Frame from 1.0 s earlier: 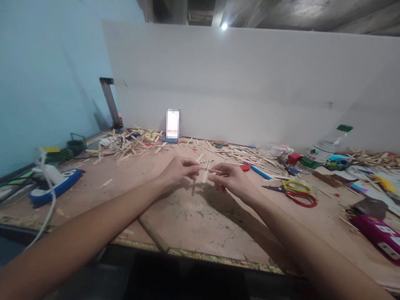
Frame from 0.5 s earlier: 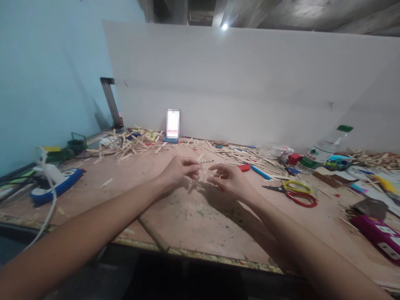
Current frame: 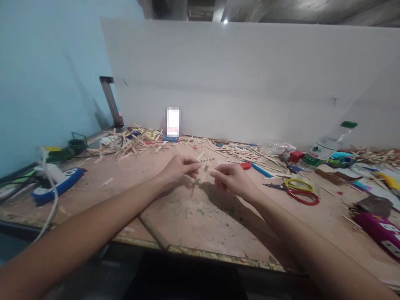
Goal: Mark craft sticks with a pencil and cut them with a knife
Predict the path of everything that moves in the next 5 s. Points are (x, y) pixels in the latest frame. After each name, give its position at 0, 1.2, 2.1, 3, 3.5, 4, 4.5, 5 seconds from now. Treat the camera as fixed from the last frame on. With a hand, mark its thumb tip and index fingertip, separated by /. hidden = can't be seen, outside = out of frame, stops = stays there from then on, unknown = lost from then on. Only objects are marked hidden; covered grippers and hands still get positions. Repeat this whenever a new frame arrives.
crossed craft stick assembly: (204, 171) (205, 172) (204, 171) (196, 124) hidden hidden hidden hidden
left hand: (201, 164)/(200, 166) (202, 165)/(200, 166) (200, 162)/(199, 163) (194, 121)/(189, 125) (157, 124)/(151, 119) (182, 153)/(178, 150) (180, 155)/(176, 151) (184, 158)/(179, 155)
right hand: (205, 173)/(207, 175) (207, 170)/(208, 172) (207, 173)/(208, 173) (209, 163)/(209, 165) (209, 162)/(210, 160) (240, 156)/(242, 151) (244, 155)/(246, 152) (247, 156)/(250, 152)

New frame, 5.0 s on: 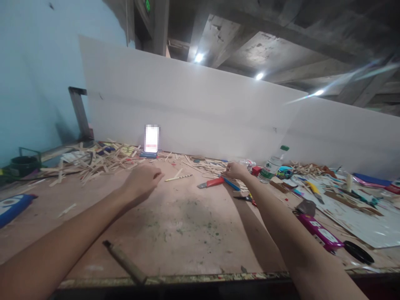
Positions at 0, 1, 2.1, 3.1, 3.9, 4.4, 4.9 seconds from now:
left hand: (164, 178)/(160, 174) (192, 192)/(187, 194) (184, 198)/(178, 199) (178, 190)/(174, 190) (186, 199)/(180, 202) (184, 200)/(179, 204) (177, 188)/(173, 191)
right hand: (222, 173)/(224, 169) (180, 197)/(183, 191) (184, 202)/(186, 203) (187, 200)/(188, 201) (185, 205)/(187, 207) (185, 207)/(189, 209) (189, 195)/(191, 197)

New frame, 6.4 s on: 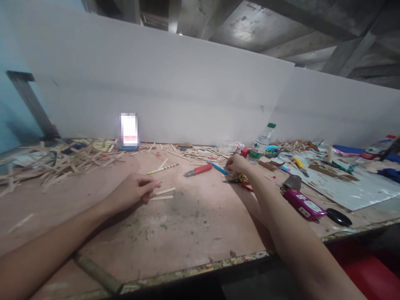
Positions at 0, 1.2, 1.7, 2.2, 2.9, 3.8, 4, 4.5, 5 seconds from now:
small bunch of craft sticks: (162, 195) (162, 195) (162, 195) (168, 195) (164, 196) (164, 196) (165, 195) (166, 194) (165, 171)
single wooden craft stick: hidden (169, 183) (168, 204) (162, 209) (162, 209) hidden hidden hidden hidden
left hand: (162, 182)/(156, 190) (161, 182)/(156, 185) (158, 179)/(152, 183) (163, 196)/(159, 193) (159, 200)/(158, 195) (159, 202)/(159, 196) (159, 203)/(159, 196) (162, 204)/(161, 198) (155, 182)/(152, 177)
right hand: (221, 166)/(223, 163) (177, 189)/(178, 192) (175, 202)/(177, 201) (172, 199)/(173, 194) (169, 206)/(167, 198) (166, 206)/(165, 200) (165, 204)/(165, 199) (166, 201)/(165, 193) (171, 182)/(171, 175)

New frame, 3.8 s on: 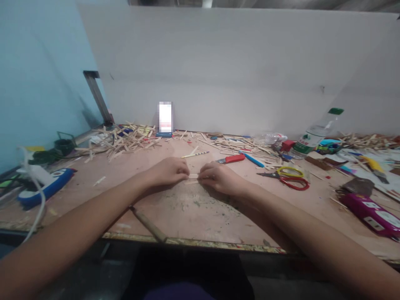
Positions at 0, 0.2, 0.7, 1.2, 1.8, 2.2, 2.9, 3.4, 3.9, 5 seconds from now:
small bunch of craft sticks: (193, 177) (194, 176) (196, 175) (195, 154) (198, 166) (197, 175) stops
left hand: (190, 180)/(190, 175) (191, 181)/(190, 175) (193, 182)/(192, 177) (188, 162)/(185, 157) (192, 169)/(187, 168) (193, 178)/(189, 175) (194, 179)/(189, 176) (192, 181)/(188, 177) stops
right hand: (197, 184)/(196, 179) (196, 182)/(196, 178) (196, 179)/(196, 173) (202, 163)/(202, 157) (201, 168)/(201, 164) (199, 176)/(201, 175) (200, 178)/(201, 175) (199, 181)/(201, 178) stops

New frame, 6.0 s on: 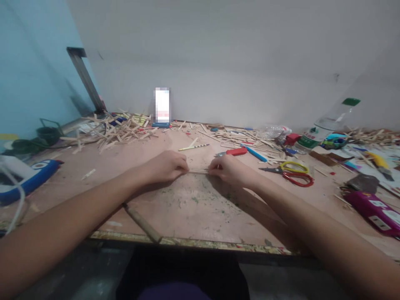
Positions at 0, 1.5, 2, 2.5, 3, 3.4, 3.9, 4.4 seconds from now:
small bunch of craft sticks: (198, 172) (195, 172) (195, 172) (196, 161) (200, 157) (206, 142) (236, 117) (214, 140)
left hand: (191, 176)/(187, 173) (193, 175)/(188, 172) (190, 176)/(185, 173) (190, 162)/(184, 162) (182, 142)/(173, 148) stops
right hand: (203, 173)/(205, 170) (199, 177)/(201, 174) (200, 176)/(202, 171) (199, 167)/(203, 164) (204, 162)/(207, 157) (211, 148)/(212, 144) (227, 136)/(226, 134) (219, 144)/(219, 142)

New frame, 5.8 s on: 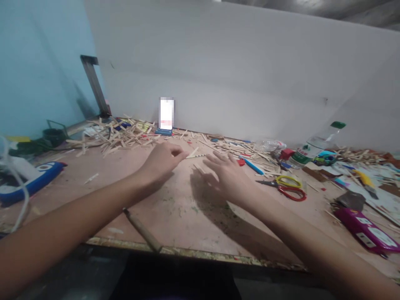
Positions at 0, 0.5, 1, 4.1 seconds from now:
wooden-handled carving knife: (143, 230) (156, 202) (165, 185) (187, 148)
yellow-green pencil with striped end: (197, 156) (197, 156) (197, 156) (221, 154)
right hand: (198, 182)/(196, 171) (206, 189)/(203, 194) (230, 164)/(228, 163) (210, 157)/(205, 154)

